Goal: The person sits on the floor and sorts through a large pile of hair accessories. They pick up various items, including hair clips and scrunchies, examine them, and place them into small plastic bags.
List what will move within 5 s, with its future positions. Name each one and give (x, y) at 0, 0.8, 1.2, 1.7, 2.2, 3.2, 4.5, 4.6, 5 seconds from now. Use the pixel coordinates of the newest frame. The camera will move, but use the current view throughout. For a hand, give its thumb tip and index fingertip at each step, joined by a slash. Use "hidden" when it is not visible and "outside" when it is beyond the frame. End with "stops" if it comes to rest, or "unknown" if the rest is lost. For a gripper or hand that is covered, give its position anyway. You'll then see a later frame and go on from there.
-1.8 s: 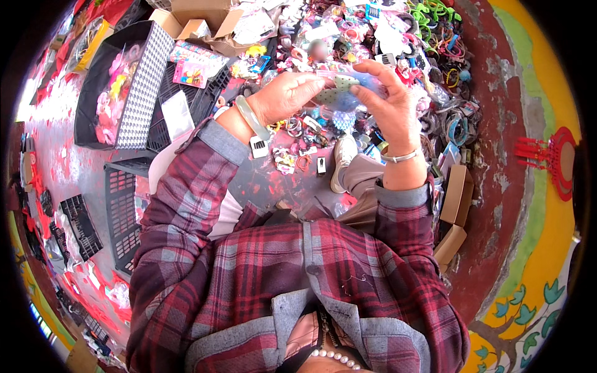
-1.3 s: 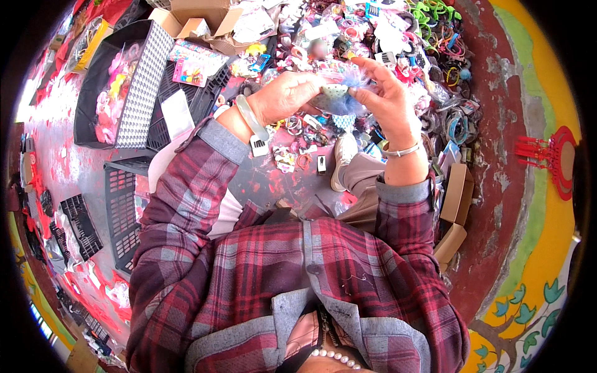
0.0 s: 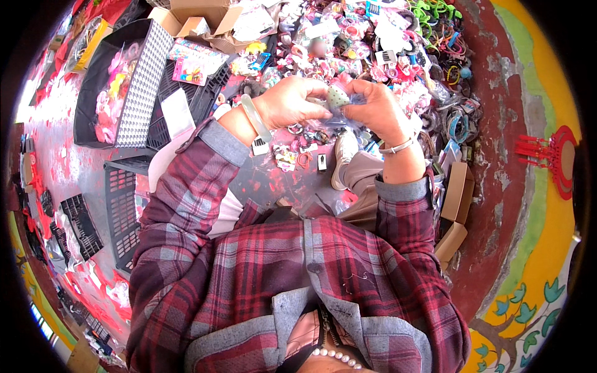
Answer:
blue tulle and green dotted hair bow: (340, 99) (342, 84) (343, 68) (325, 64) (318, 59) (313, 56) (317, 69) stops
small clear plastic bag: (338, 108) (340, 82) (341, 62) (326, 60) (320, 57) (316, 58) (318, 63) stops
left hand: (326, 116)/(334, 105) (316, 79)/(314, 60) (318, 62)/(327, 60) (316, 58)/(325, 44) (302, 50)/(306, 40) (310, 61)/(310, 46) (303, 50)/(306, 41) (305, 49)/(310, 41) (307, 52)/(312, 43)
right hand: (344, 111)/(343, 97) (357, 90)/(354, 83) (356, 71)/(353, 59) (334, 77)/(337, 65) (333, 75)/(334, 59) (335, 73)/(332, 60) (336, 78)/(336, 71) (333, 77)/(332, 69) (329, 83)/(326, 78)

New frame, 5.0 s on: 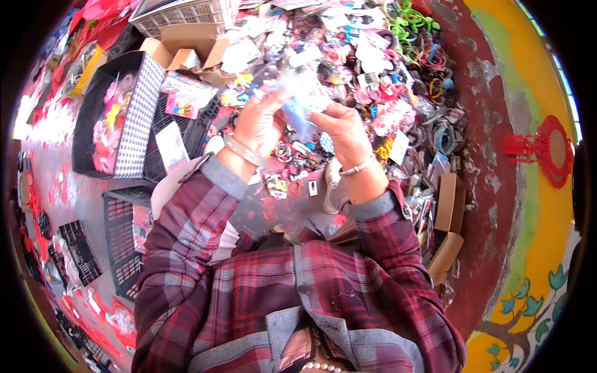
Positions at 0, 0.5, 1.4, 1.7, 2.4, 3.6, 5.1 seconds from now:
blue tulle and green dotted hair bow: (298, 101) (294, 89) (300, 91) (292, 93) (288, 75) (316, 127) (307, 121)
small clear plastic bag: (300, 98) (297, 90) (303, 96) (296, 96) (290, 71) (316, 119) (308, 113)
left hand: (287, 88)/(291, 78) (307, 104)/(308, 88) (297, 97)/(302, 85) (293, 93)/(297, 79) (297, 86)/(307, 83) (301, 98)/(310, 92) (301, 106)/(306, 98)
right hand: (309, 116)/(306, 110) (311, 106)/(311, 101) (317, 107)/(319, 104) (321, 101)/(321, 98) (324, 84)/(310, 74) (326, 97)/(320, 94) (318, 104)/(320, 103)

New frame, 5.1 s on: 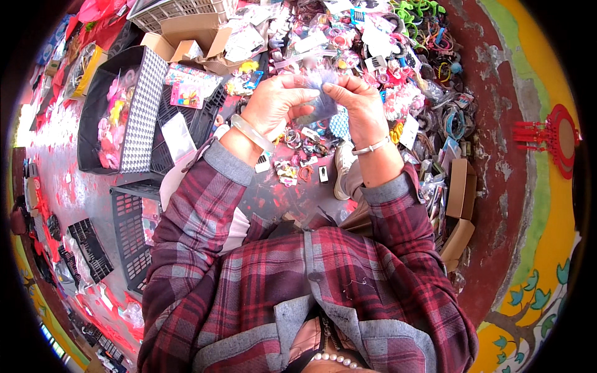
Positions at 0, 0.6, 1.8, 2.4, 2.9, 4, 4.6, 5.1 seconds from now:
blue tulle and green dotted hair bow: (317, 104) (313, 103) hidden hidden (280, 89) (317, 116) stops
small clear plastic bag: (317, 96) (313, 93) hidden (332, 90) (279, 86) (315, 107) (318, 112) (318, 111)
left hand: (310, 90)/(315, 81) (293, 69)/(304, 66) (312, 97)/(323, 93) (305, 82)/(319, 80) (257, 65)/(272, 60) (292, 77)/(310, 78) (300, 81)/(315, 75) (292, 77)/(305, 75)
right hand: (327, 87)/(329, 85) (330, 83)/(331, 87) (323, 95)/(321, 91) (363, 71)/(362, 70) (361, 112)/(354, 111) (340, 90)/(336, 86) (344, 89)/(338, 79) (355, 91)/(344, 90)

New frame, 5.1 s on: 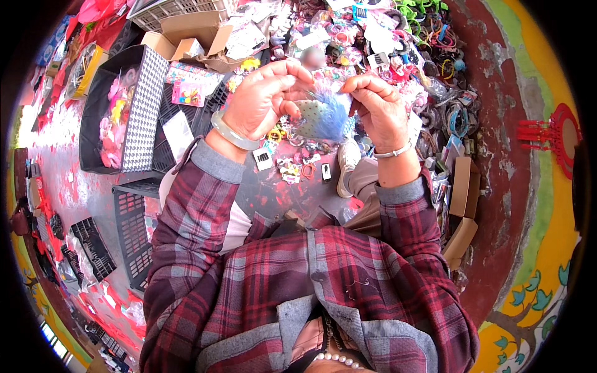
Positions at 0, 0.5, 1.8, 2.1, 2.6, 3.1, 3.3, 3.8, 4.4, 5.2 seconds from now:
blue tulle and green dotted hair bow: (320, 117) (323, 110) (317, 109) (323, 117) (323, 121) (316, 116) (224, 85) (79, 154) (127, 118) (127, 118)
small clear plastic bag: (320, 109) (323, 104) (318, 106) (323, 115) (323, 119) (316, 115) (224, 85) (79, 155) (127, 118) (127, 118)
small clear plastic bag: hidden hidden hidden hidden hidden hidden hidden (115, 172) (115, 172) (158, 148)
left hand: (293, 74)/(307, 72) (314, 88)/(318, 79) (321, 102)/(320, 84) (312, 110)/(311, 104) (297, 109)/(300, 108) (296, 108)/(292, 105) (200, 88)/(202, 87) (75, 167)/(77, 164) (125, 126)/(124, 125) (177, 152)/(183, 156)
right hand: (358, 88)/(346, 87) (347, 87)/(345, 73) (340, 103)/(340, 98) (339, 109)/(338, 104) (350, 108)/(352, 104) (339, 98)/(340, 98) (338, 75)/(332, 80) (303, 78)/(303, 86) (286, 87)/(290, 95) (310, 105)/(310, 105)

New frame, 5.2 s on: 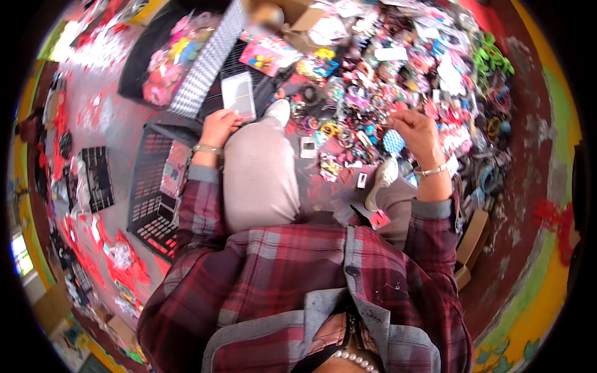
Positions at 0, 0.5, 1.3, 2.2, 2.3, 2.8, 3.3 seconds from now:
small clear plastic bag: (239, 98) (490, 186) (414, 71) (462, 39) (459, 36) hidden hidden
left hand: (235, 110)/(239, 116) (331, 36)/(330, 61) (299, 30)/(301, 38) (351, 35)/(353, 49) (352, 33)/(356, 47) (344, 30)/(350, 37) (348, 39)/(355, 46)
right hand: (393, 120)/(392, 119) (466, 120)/(456, 124) (346, 177)/(347, 175) (425, 102)/(431, 104) (433, 104)/(437, 107) (446, 89)/(454, 97) (439, 103)/(443, 106)

